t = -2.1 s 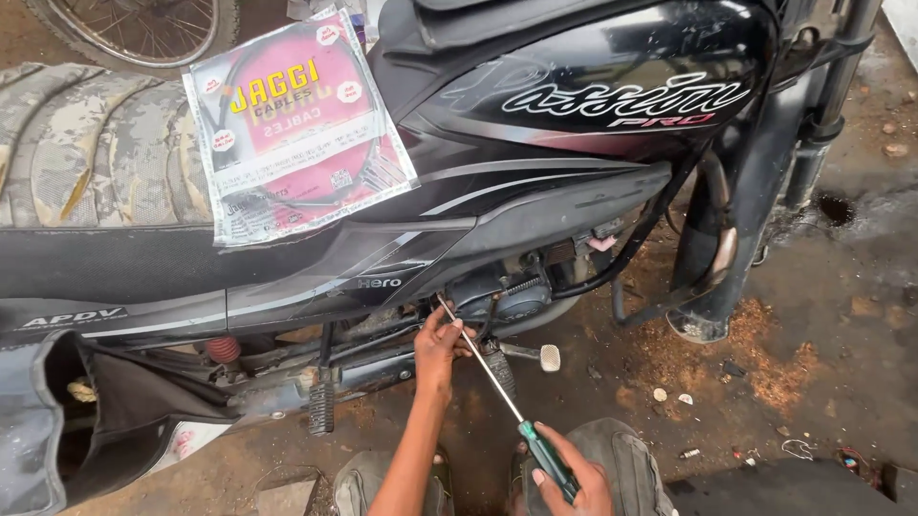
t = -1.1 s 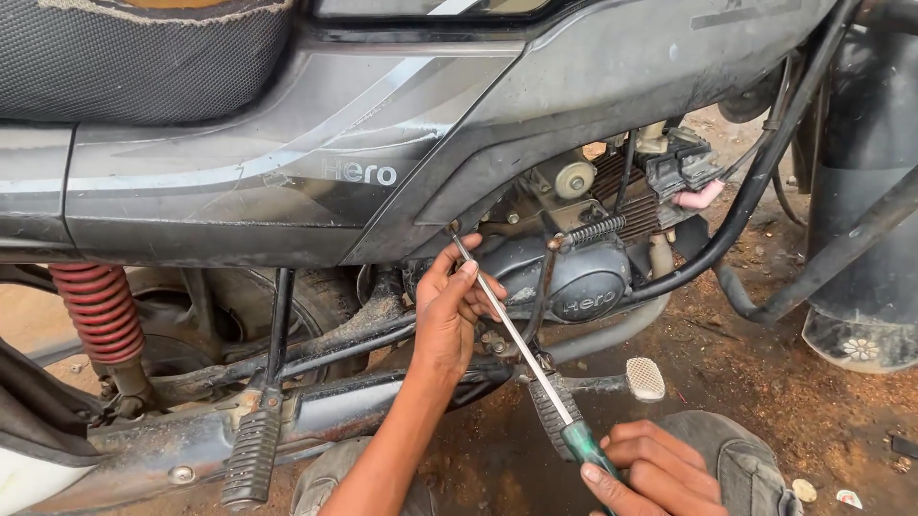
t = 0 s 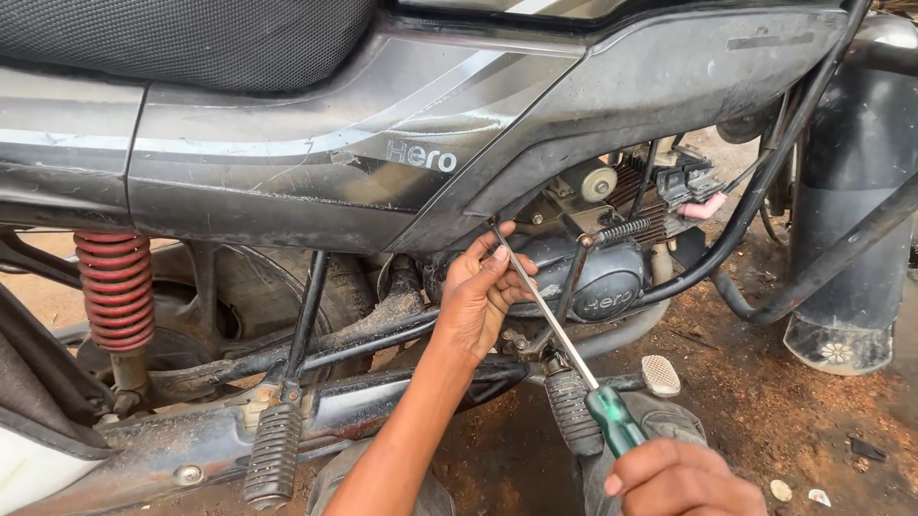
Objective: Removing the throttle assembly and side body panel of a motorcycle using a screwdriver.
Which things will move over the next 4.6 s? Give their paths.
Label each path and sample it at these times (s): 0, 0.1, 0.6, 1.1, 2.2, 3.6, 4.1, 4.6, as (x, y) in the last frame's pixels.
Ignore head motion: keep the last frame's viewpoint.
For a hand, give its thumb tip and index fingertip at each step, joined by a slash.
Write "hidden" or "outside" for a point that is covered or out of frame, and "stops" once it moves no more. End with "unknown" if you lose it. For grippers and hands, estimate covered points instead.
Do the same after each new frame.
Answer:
green-handled screwdriver: (579, 364) (586, 357) (587, 342) (570, 326) (556, 330) (555, 348) (563, 402) (559, 419)
small metal panel screw: (492, 219) (492, 219) (492, 219) (499, 221) (513, 212) (506, 239) (506, 227) (504, 239)
left hand: (502, 246)/(510, 225) (503, 247)/(513, 226) (519, 258)/(528, 243) (671, 514)/(666, 376) (701, 396)/(616, 418) (600, 419)/(601, 391) (611, 405)/(580, 383) (579, 390)/(584, 368)
right hand: (642, 513)/outside (642, 509)/outside outside/(687, 502) (608, 506)/(644, 501) unknown

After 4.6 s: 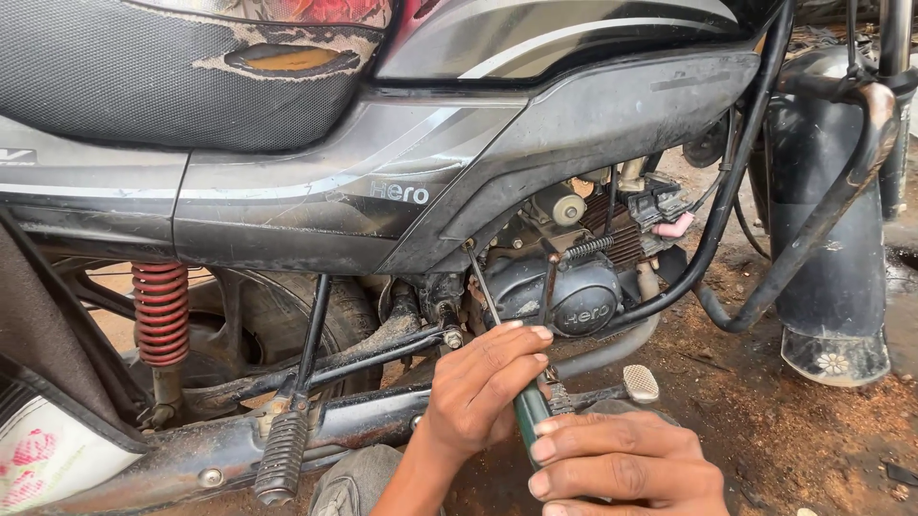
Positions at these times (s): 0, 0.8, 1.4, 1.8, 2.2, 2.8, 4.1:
green-handled screwdriver: (522, 393) (530, 389) (536, 379) (519, 375) (514, 379) (537, 375) (524, 379)
small metal panel screw: (469, 244) (476, 246) (481, 252) stops
left hand: (544, 372)/(543, 349) (539, 371)/(538, 355) (524, 349)/(534, 337) (517, 338)/(517, 330) (524, 337)/(521, 325) (522, 334)/(527, 318) (528, 341)/(524, 328)
right hand: (554, 515)/(550, 504) (516, 501)/(541, 499) (539, 505)/(561, 504) outside/(552, 505) outside/(563, 504) outside/(594, 508) outside/(567, 515)

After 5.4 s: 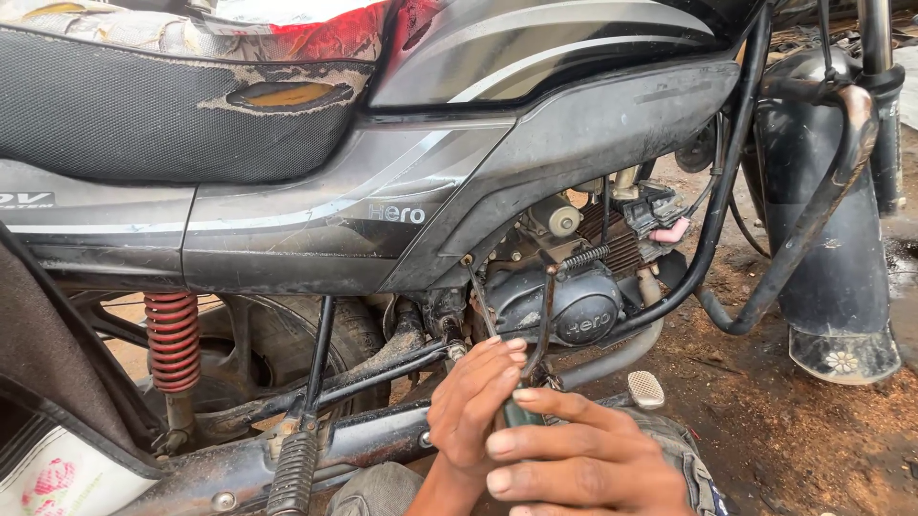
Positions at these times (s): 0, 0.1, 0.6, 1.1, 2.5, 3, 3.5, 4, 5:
green-handled screwdriver: (512, 401) (510, 384) (501, 397) (497, 389) (527, 382) (552, 373) (597, 344) (597, 348) (609, 351)
left hand: (537, 389)/(518, 371) (539, 386)/(507, 372) (537, 387)/(513, 365) (500, 340)/(497, 328) (478, 313)/(492, 299) (470, 309)/(455, 281) (482, 315)/(451, 269) (485, 301)/(454, 264) (472, 288)/(459, 269)
right hand: (531, 513)/(530, 499) (525, 495)/(544, 477) (516, 502)/(530, 480) (529, 448)/(513, 399) (502, 368)/(507, 354) (521, 346)/(522, 341) (549, 324)/(557, 314) (548, 326)/(555, 321) (554, 329)/(560, 325)

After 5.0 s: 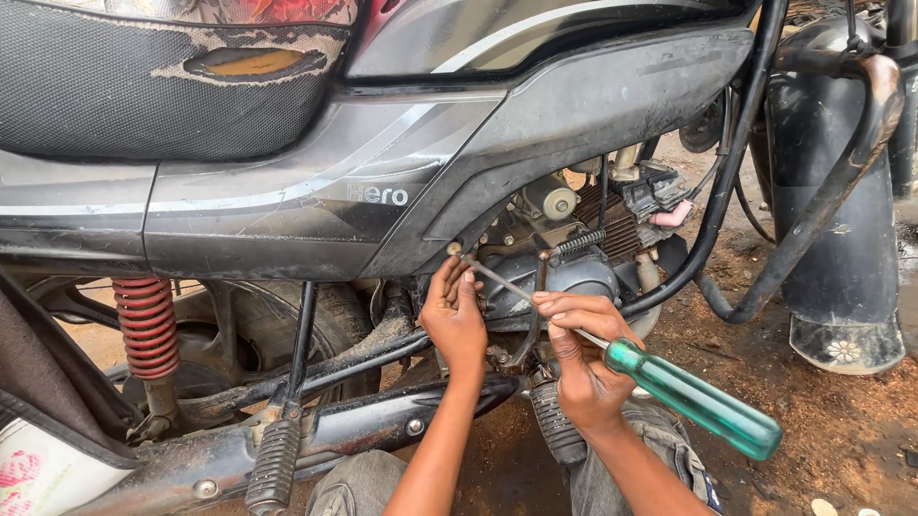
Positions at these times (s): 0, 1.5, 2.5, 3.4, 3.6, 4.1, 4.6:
green-handled screwdriver: (605, 345) (605, 324) (603, 312) stops
left hand: (469, 274)/(457, 253) (448, 276)/(447, 276) (456, 299)/(466, 282) (451, 295)/(471, 278) (449, 293)/(471, 275) (452, 296)/(466, 280) (451, 301)/(464, 285)
right hand: (549, 321)/(555, 317) (554, 312)/(558, 305) (557, 305)/(558, 299) (559, 301)/(559, 292) stops

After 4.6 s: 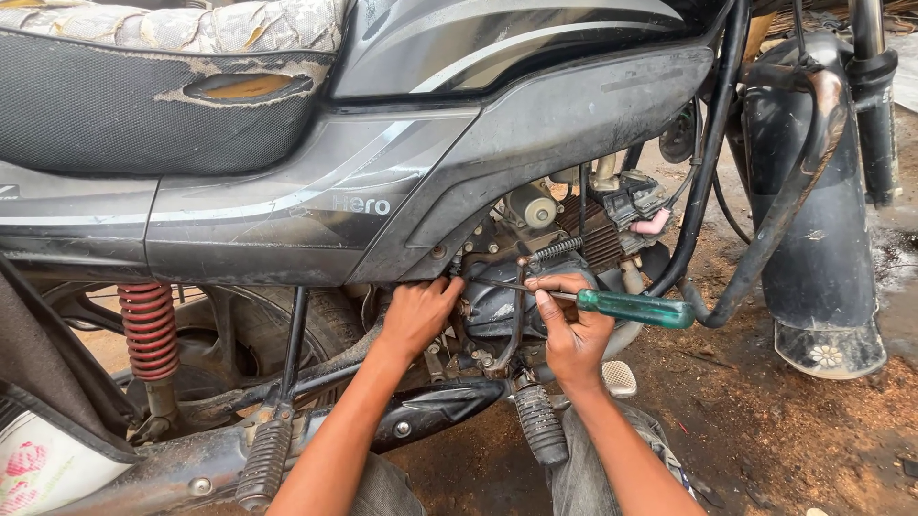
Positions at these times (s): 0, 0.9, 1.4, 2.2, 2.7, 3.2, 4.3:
green-handled screwdriver: (577, 298) (545, 305) (490, 344) (517, 420) (493, 479) stops
grey Hero side body panel: (425, 179) (425, 179) (425, 179) (425, 179) (425, 179) (425, 179) (397, 220)
left hand: (443, 301)/(455, 285) (466, 356)/(474, 359) (493, 385)/(496, 385) (525, 441)/(505, 404) (526, 398)/(508, 386) (543, 416)/(523, 387) (543, 465)/(520, 431)
right hand: (540, 295)/(541, 285) (531, 297)/(513, 295) (466, 358)/(469, 344) (481, 330)/(490, 332) (478, 346)/(484, 342) (572, 257)/(564, 261) (662, 42)/(670, 68)

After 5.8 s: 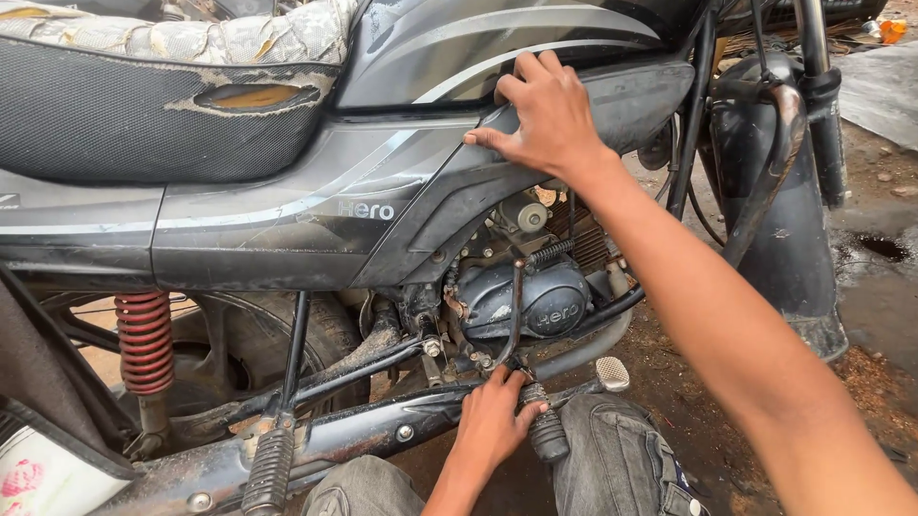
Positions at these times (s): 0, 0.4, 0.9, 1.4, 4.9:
grey Hero side body panel: (427, 183) (441, 167) (448, 183) (454, 172) (455, 178)
left hand: (545, 407)/(523, 378) (556, 392)/(533, 363) (551, 378)/(529, 357) (379, 292)/(366, 278) unknown
right hand: (467, 140)/(508, 98) (469, 116)/(522, 93) (427, 149)/(488, 130) (440, 132)/(489, 103) (341, 126)/(353, 121)

